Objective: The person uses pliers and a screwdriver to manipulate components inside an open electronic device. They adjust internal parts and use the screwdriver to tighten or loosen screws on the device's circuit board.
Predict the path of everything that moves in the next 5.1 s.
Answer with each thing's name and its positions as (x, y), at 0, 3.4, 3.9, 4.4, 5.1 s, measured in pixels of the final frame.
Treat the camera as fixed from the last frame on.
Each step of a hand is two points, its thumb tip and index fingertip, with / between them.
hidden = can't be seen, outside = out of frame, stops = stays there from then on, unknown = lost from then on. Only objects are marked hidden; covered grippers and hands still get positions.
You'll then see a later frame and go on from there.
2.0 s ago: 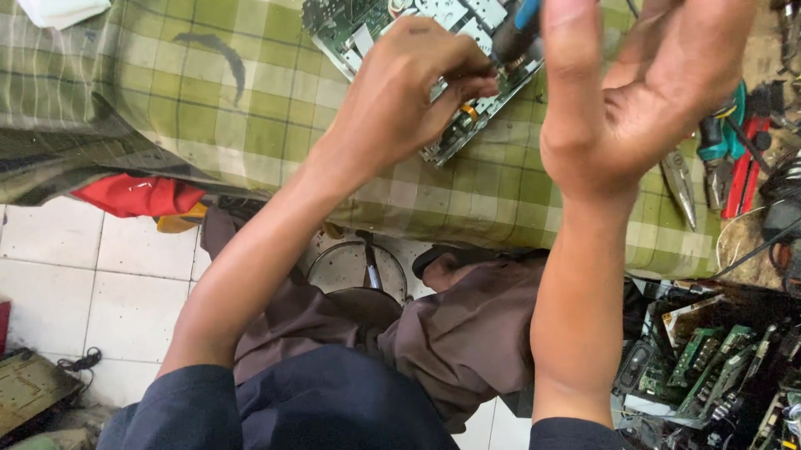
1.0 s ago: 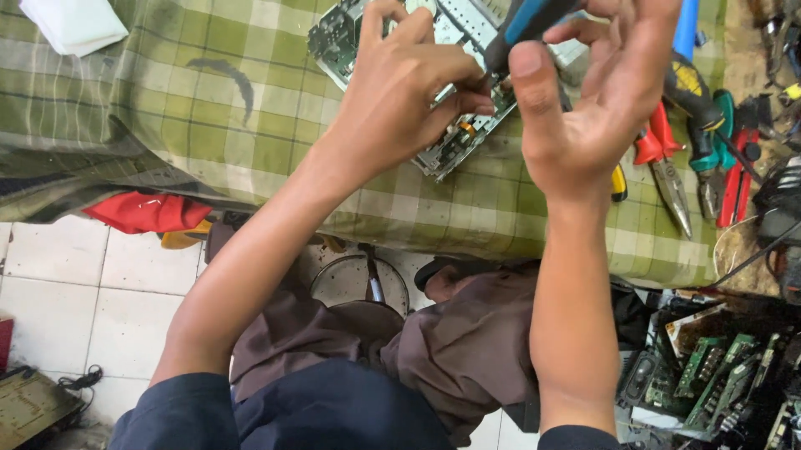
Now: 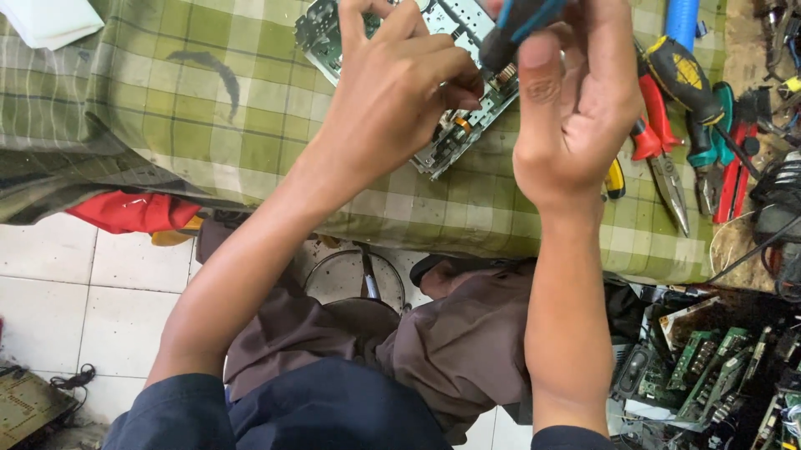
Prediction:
blue and black screwdriver: (501, 45) hidden hidden hidden (274, 111)
right hand: (535, 40)/outside (449, 127)/(484, 117) (456, 133)/(479, 95) (462, 121)/(465, 122) (448, 117)/(449, 107)

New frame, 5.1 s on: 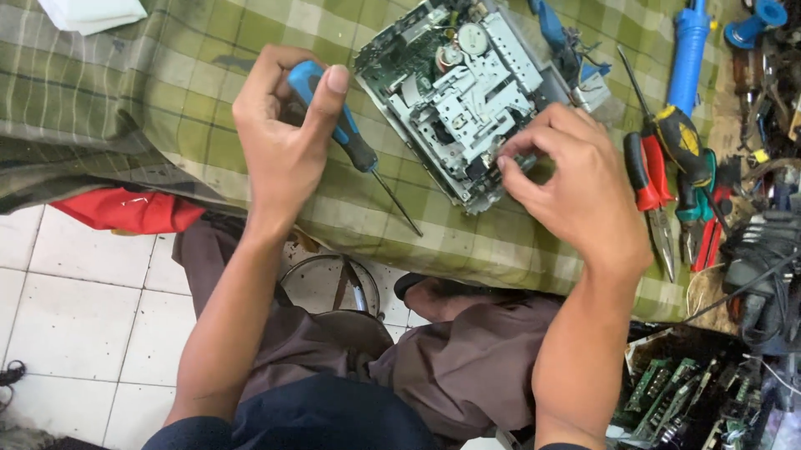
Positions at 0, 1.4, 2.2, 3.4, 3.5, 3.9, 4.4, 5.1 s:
blue and black screwdriver: (355, 148) (716, 134) (644, 111) (625, 107) (625, 111) (614, 108) (639, 101) (679, 91)
right hand: (502, 165)/(505, 156) (693, 135)/outside (630, 111)/(798, 104) (651, 105)/(789, 77) (673, 95)/(787, 85) (694, 64)/(752, 95) unknown

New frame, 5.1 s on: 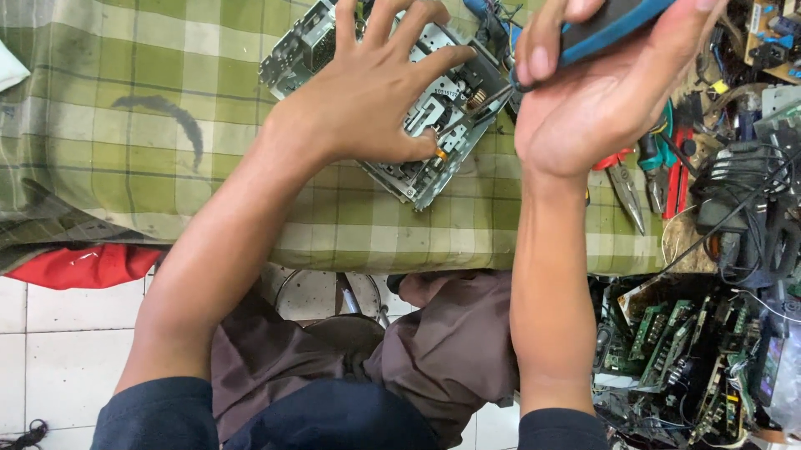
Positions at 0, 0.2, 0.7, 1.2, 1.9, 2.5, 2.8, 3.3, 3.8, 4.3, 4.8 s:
blue and black screwdriver: (563, 58) (579, 59) (557, 54) (550, 59) (532, 70) (510, 67) (501, 44) (495, 39) outside outside outside
left hand: (431, 143)/(468, 52) (436, 142)/(473, 52) (441, 139)/(476, 62) (489, 132)/(484, 120) (504, 126)/(489, 115) (501, 137)/(451, 106) (496, 137)/(469, 99) (498, 129)/(457, 92) (499, 87)/(470, 60) (485, 31)/(432, 23) (477, 17)/(424, 31)
right hand: (692, 16)/outside (683, 38)/(599, 36) (653, 28)/outside (675, 18)/(542, 48) (607, 50)/outside (598, 70)/(643, 20) (480, 118)/(486, 112) (449, 141)/(477, 149) (448, 138)/(462, 130) (449, 130)/(465, 126) (449, 130)/(459, 129)

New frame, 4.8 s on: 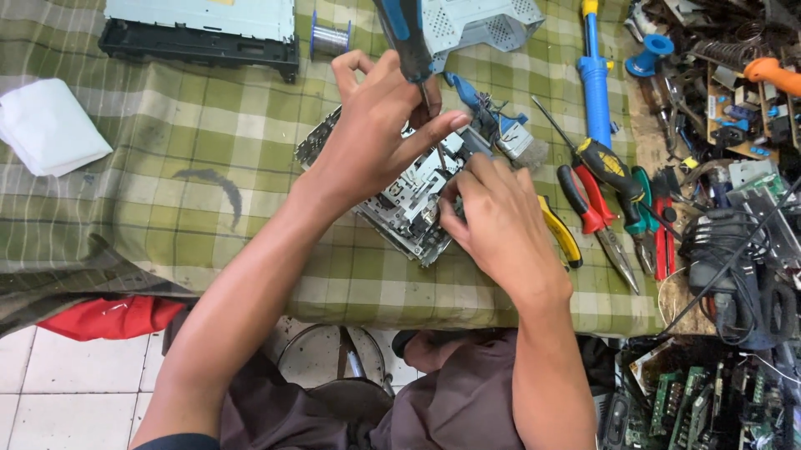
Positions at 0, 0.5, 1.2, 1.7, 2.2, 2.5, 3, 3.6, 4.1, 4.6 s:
small metal screw: hidden hidden (471, 191) (482, 192) (481, 199) (480, 200) (478, 174) (533, 167) hidden hidden
left hand: (465, 121)/(426, 127) (458, 117)/(415, 131) (448, 107)/(412, 127) (448, 104)/(414, 122) (449, 106)/(414, 122) (446, 108)/(413, 124) (452, 108)/(417, 123) stops
right hand: (448, 200)/(456, 198) (450, 198)/(457, 196) (482, 185)/(483, 192) (490, 186)/(497, 194) (490, 194)/(493, 197) (491, 194)/(489, 195) (485, 179)/(481, 166) (534, 174)/(533, 167) (519, 224)/(514, 212) (535, 196)/(530, 185)

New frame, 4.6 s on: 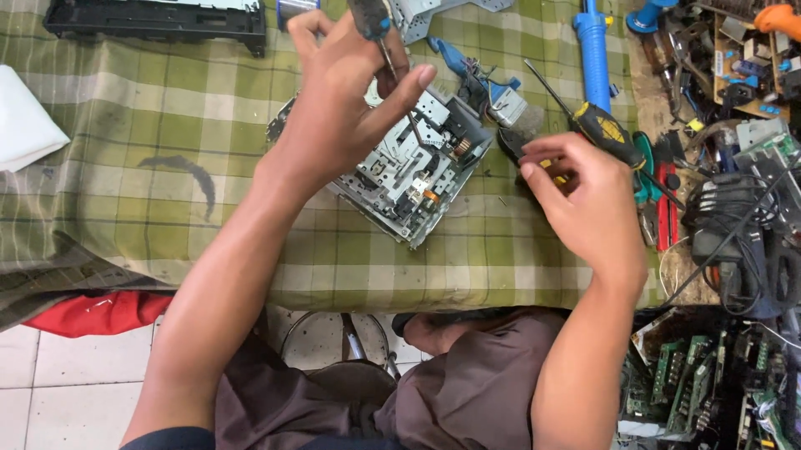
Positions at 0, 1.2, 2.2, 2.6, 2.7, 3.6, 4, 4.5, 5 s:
blue and black screwdriver: (373, 25) (481, 118) (485, 138) (469, 159) (469, 154) (474, 135) (460, 135) (474, 134) (454, 131)
left hand: (432, 71)/(396, 92) (469, 154)/(435, 146) (454, 188)/(438, 166) (443, 204)/(430, 197) (443, 209)/(426, 196) (453, 197)/(436, 183) (455, 192)/(426, 176) (457, 188)/(446, 182) (460, 199)/(445, 166)
right hand: (526, 168)/(520, 155) (470, 137)/(570, 73) (482, 153)/(628, 95) (461, 175)/(536, 124) (487, 156)/(534, 117) (524, 135)/(548, 80) (472, 170)/(549, 118) (510, 151)/(575, 85) (486, 145)/(485, 136)

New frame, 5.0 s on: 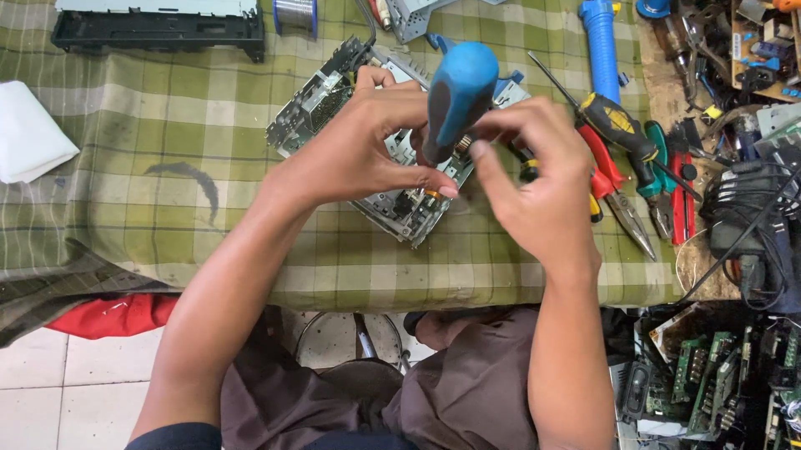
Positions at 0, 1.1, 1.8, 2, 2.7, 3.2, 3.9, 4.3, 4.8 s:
blue and black screwdriver: (446, 127) (421, 95) (405, 88) (404, 90) (400, 88) (400, 88) (392, 86) stops
left hand: (454, 197)/(438, 164) (448, 158)/(417, 126) (450, 142)/(400, 120) (447, 140)/(400, 118) (449, 133)/(402, 119) (447, 132)/(403, 116) (435, 127)/(393, 114) stops
right hand: (479, 141)/(478, 132) (419, 187)/(436, 183) (498, 189)/(498, 185) (514, 197)/(516, 189) (526, 179)/(528, 159) (481, 173)/(481, 162) (415, 179)/(426, 173) (414, 179)/(428, 172) (412, 180)/(416, 174)

